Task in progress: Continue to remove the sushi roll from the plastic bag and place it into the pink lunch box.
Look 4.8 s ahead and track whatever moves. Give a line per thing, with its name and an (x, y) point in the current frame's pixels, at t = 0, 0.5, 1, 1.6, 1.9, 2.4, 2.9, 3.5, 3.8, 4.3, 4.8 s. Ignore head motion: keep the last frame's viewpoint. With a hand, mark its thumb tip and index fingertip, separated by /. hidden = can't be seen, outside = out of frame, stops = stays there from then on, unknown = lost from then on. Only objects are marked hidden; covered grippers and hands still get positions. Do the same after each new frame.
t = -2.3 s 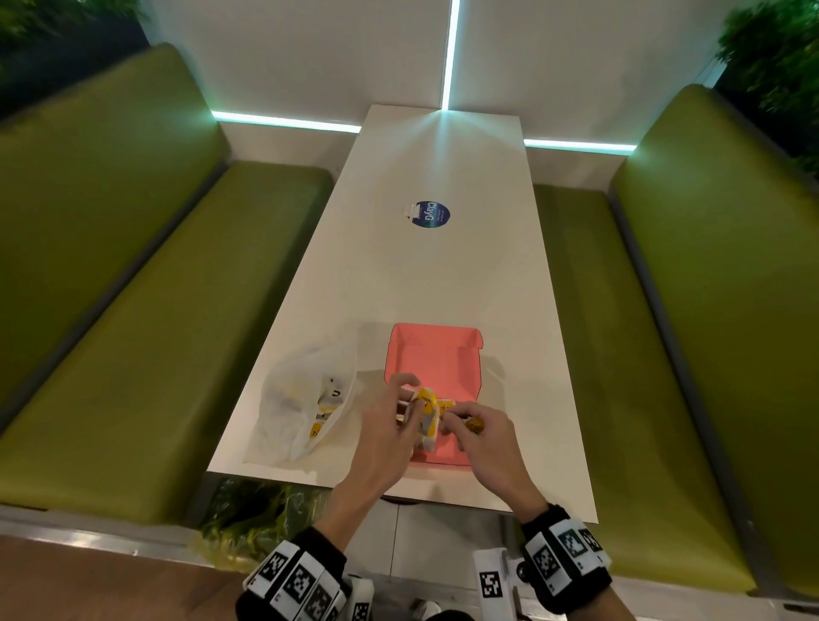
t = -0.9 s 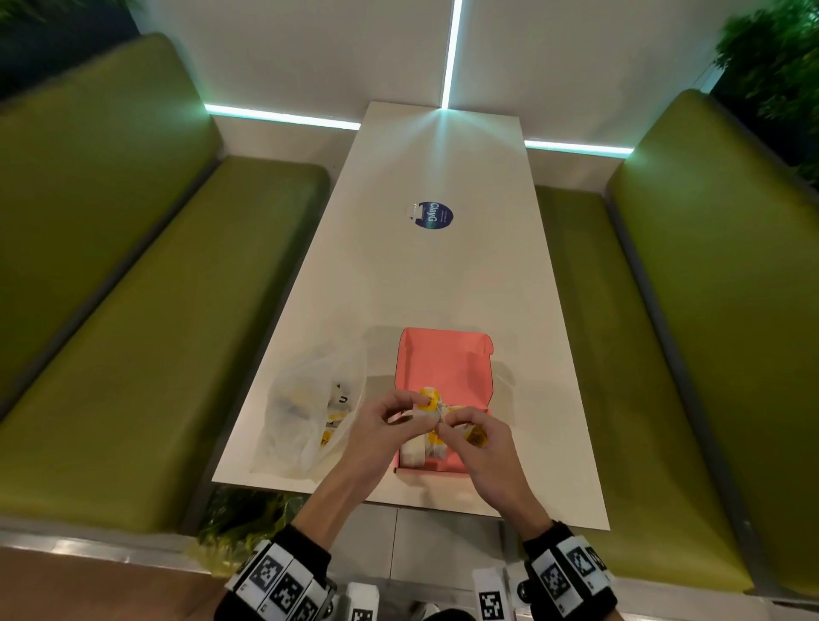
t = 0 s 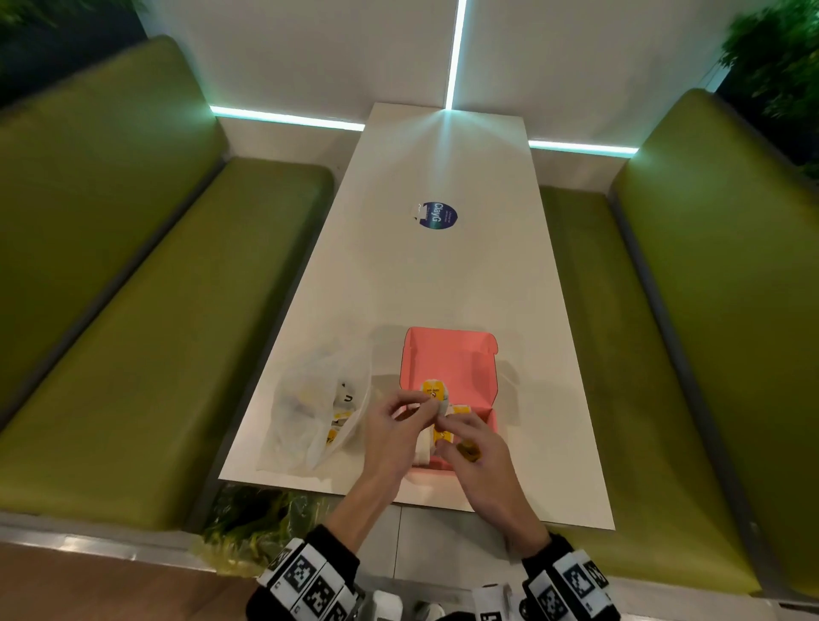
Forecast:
wrapped sushi roll with yellow label: (434, 394) (437, 404) (437, 410) (437, 409) (444, 441) (439, 439) (436, 430) (440, 443) stops
wrapped sushi roll with yellow label: (468, 449) (479, 396) (475, 396) (477, 423) (471, 445) (462, 440) (457, 437) (469, 428) (464, 422) (449, 410) (446, 406)
left hand: (434, 403)/(429, 401) (442, 426)/(426, 398) (445, 406)/(448, 420) (443, 415)/(443, 419) (416, 430)/(408, 406) (408, 451)/(408, 425) (410, 449)/(408, 424) (443, 421)/(442, 404) (464, 415)/(464, 415) (447, 403)/(450, 386) (447, 404)/(432, 386)
right hand: (438, 442)/(427, 420) (443, 397)/(443, 399) (442, 399)/(440, 407) (447, 421)/(443, 421) (445, 457)/(458, 456) (446, 453)/(449, 450) (437, 438)/(443, 449) (479, 398)/(454, 397) (477, 393)/(449, 394) (458, 422)/(456, 413) (462, 413)/(457, 413)

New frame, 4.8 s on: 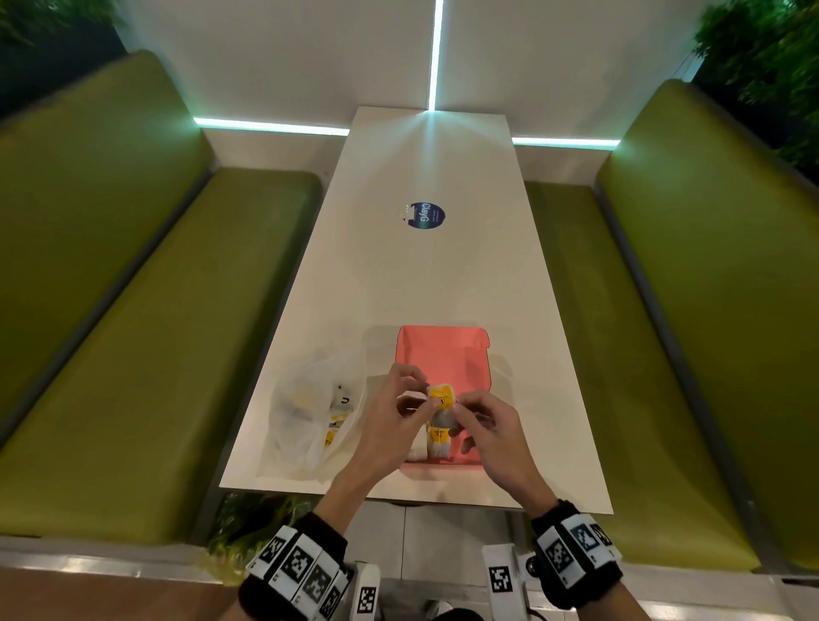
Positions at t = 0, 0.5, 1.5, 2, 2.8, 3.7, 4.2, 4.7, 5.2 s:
wrapped sushi roll with yellow label: (440, 401) (434, 401) (424, 387) (432, 417) (433, 412) (437, 438) stops
left hand: (441, 399)/(426, 383) (421, 401)/(426, 402) (421, 394)/(422, 387) (444, 422)/(435, 396) (434, 414)/(438, 415) (413, 460)/(399, 424) (410, 462)/(400, 428) (410, 462)/(400, 424) (384, 435)/(380, 416)
right hand: (457, 407)/(452, 408) (452, 426)/(450, 429) (427, 458)/(416, 418) (436, 408)/(433, 412) (440, 409)/(441, 392) (449, 440)/(452, 445) (443, 452)/(448, 441) (441, 434)/(449, 438) (456, 440)/(462, 442)

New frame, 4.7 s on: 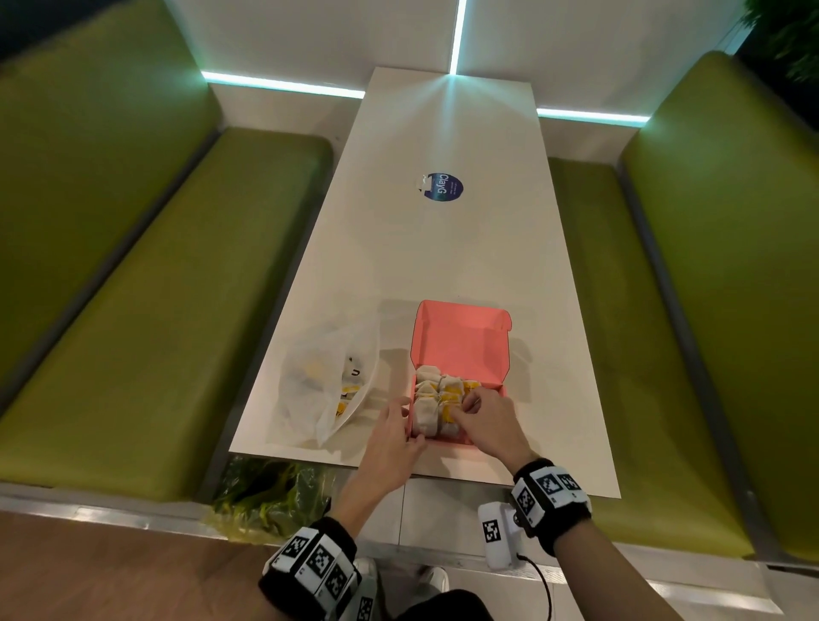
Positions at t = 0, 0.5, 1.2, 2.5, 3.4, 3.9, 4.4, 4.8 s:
translucent white plastic bag: (328, 380) (328, 380) (309, 381) (307, 367) (331, 383) (334, 375) (333, 380) (330, 389)
left hand: (421, 437)/(411, 399) (398, 410)/(394, 390) (291, 368)/(290, 374) (292, 373)/(286, 380) (332, 378)/(318, 378) (343, 379)/(328, 375) (341, 371)/(327, 369) (326, 356)/(334, 349)
right hand: (453, 412)/(461, 415) (469, 418)/(475, 421) (336, 395)/(343, 392) (323, 411)/(311, 382) (339, 388)/(336, 394) (353, 397)/(356, 395) (345, 374)/(349, 376) (357, 372)/(355, 375)

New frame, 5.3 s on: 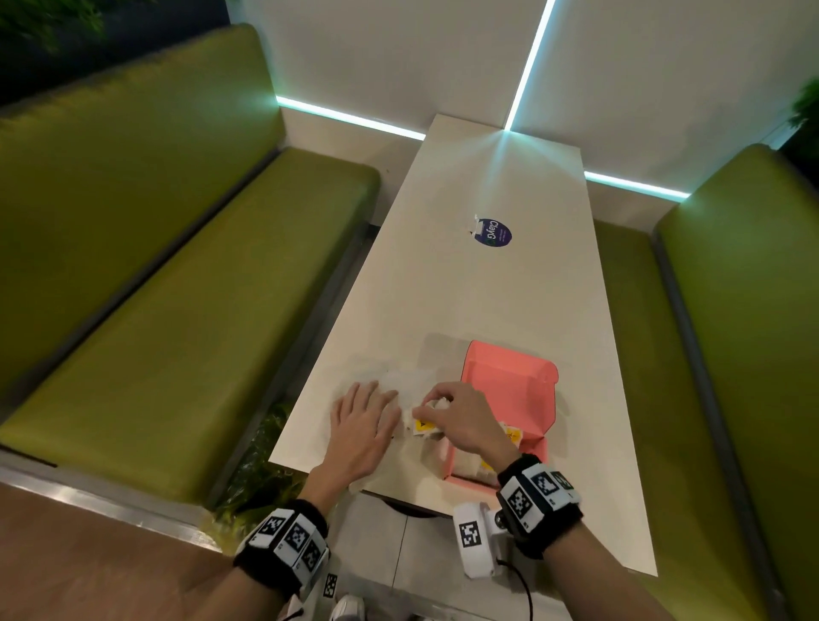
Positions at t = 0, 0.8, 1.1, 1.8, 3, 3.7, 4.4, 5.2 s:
whitish wrapped sushi roll: (424, 424) (506, 396) (533, 421) (518, 407) (512, 392) (503, 400) (502, 376) (522, 421)
small bunch of wrapped sushi rolls: hidden (521, 418) (528, 442) (540, 444) (554, 442) (561, 420) (524, 450) (553, 402)
left hand: (394, 408)/(395, 392) (490, 413)/(497, 387) (509, 439)/(519, 403) (502, 409)/(511, 404) (496, 388)/(496, 392) (483, 401)/(490, 401) (490, 388)/(496, 365) (500, 437)/(515, 421)
right hand: (415, 409)/(425, 413) (515, 397)/(512, 397) (533, 392)/(509, 406) (533, 417)/(528, 421) (544, 406)/(543, 404) (531, 409)/(526, 421) (497, 441)/(501, 454) (523, 395)/(522, 402)

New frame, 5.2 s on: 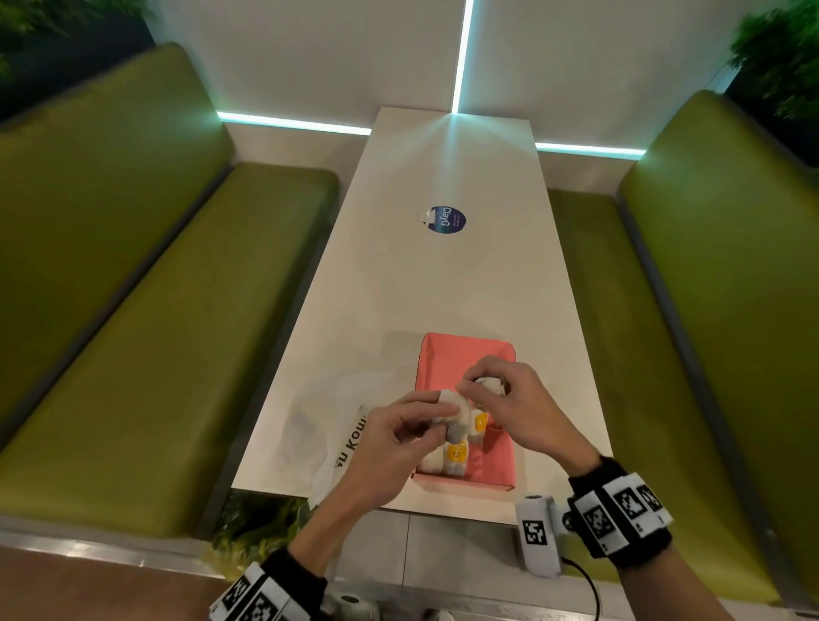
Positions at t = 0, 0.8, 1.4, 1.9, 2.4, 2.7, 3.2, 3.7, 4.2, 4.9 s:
whitish wrapped sushi roll: (453, 412) (458, 410) (456, 444) (455, 449) (454, 449) (456, 461) stops
wrapped sushi roll with yellow label: (479, 424) (479, 424) (479, 424) (479, 424) (479, 424) (479, 422) (475, 427) (467, 419) (437, 426) (432, 416)
small bunch of wrapped sushi rolls: (490, 387) (494, 402) (483, 434) hidden hidden hidden hidden (496, 410) (500, 416) (495, 422)
left hand: (442, 430)/(454, 412) (447, 431)/(465, 409) (455, 454)/(452, 442) (460, 489)/(464, 470) (462, 490)/(460, 478) (463, 490)/(459, 472) (466, 465)/(468, 437) (472, 415)/(462, 412) (433, 425)/(423, 410) (417, 412)/(406, 410)
right hand: (460, 384)/(459, 391) (465, 400)/(457, 392) (461, 437)/(463, 440) (456, 442)/(451, 440) (455, 451)/(443, 453) (480, 416)/(472, 407) (486, 415)/(484, 418) (472, 410)/(469, 412) (478, 410)/(472, 406) (469, 409)/(465, 415)

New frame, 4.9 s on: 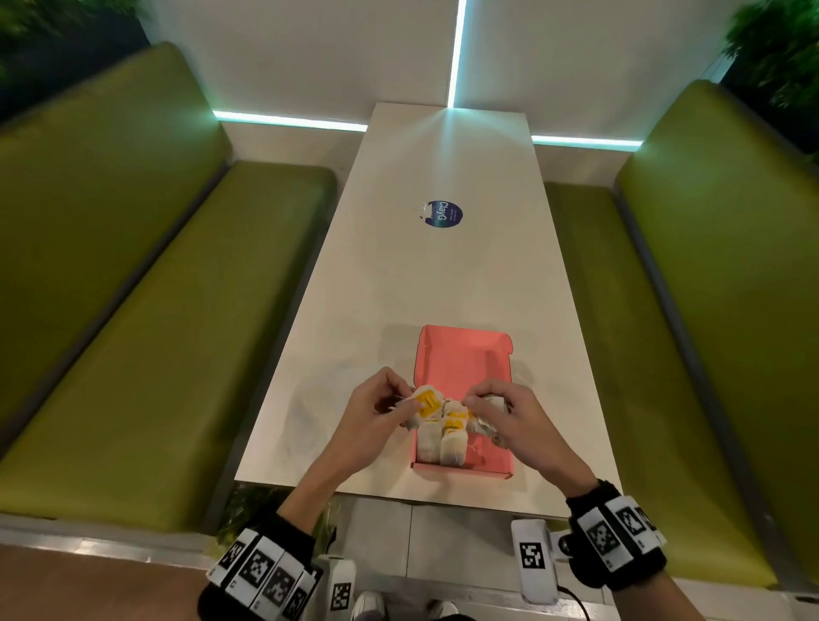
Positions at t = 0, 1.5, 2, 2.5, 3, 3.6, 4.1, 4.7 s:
wrapped sushi roll with yellow label: (427, 402) (433, 388) (427, 386) (430, 389) (425, 383) (426, 386) (451, 409) (483, 445)
small bunch of wrapped sushi rolls: (491, 410) (492, 408) (472, 406) (467, 418) (467, 427) (481, 426) (486, 403) hidden
left hand: (415, 402)/(404, 400) (439, 389)/(434, 396) (431, 398)/(411, 386) (420, 393)/(425, 392) (420, 393)/(420, 382) (426, 396)/(420, 388) (456, 419)/(446, 412) (456, 459)/(455, 446)
right hand: (466, 397)/(462, 403) (460, 407)/(463, 410) (444, 397)/(441, 397) (439, 420)/(438, 421) (437, 419)/(430, 418) (452, 418)/(441, 403) (455, 404)/(456, 405) (484, 437)/(485, 439)

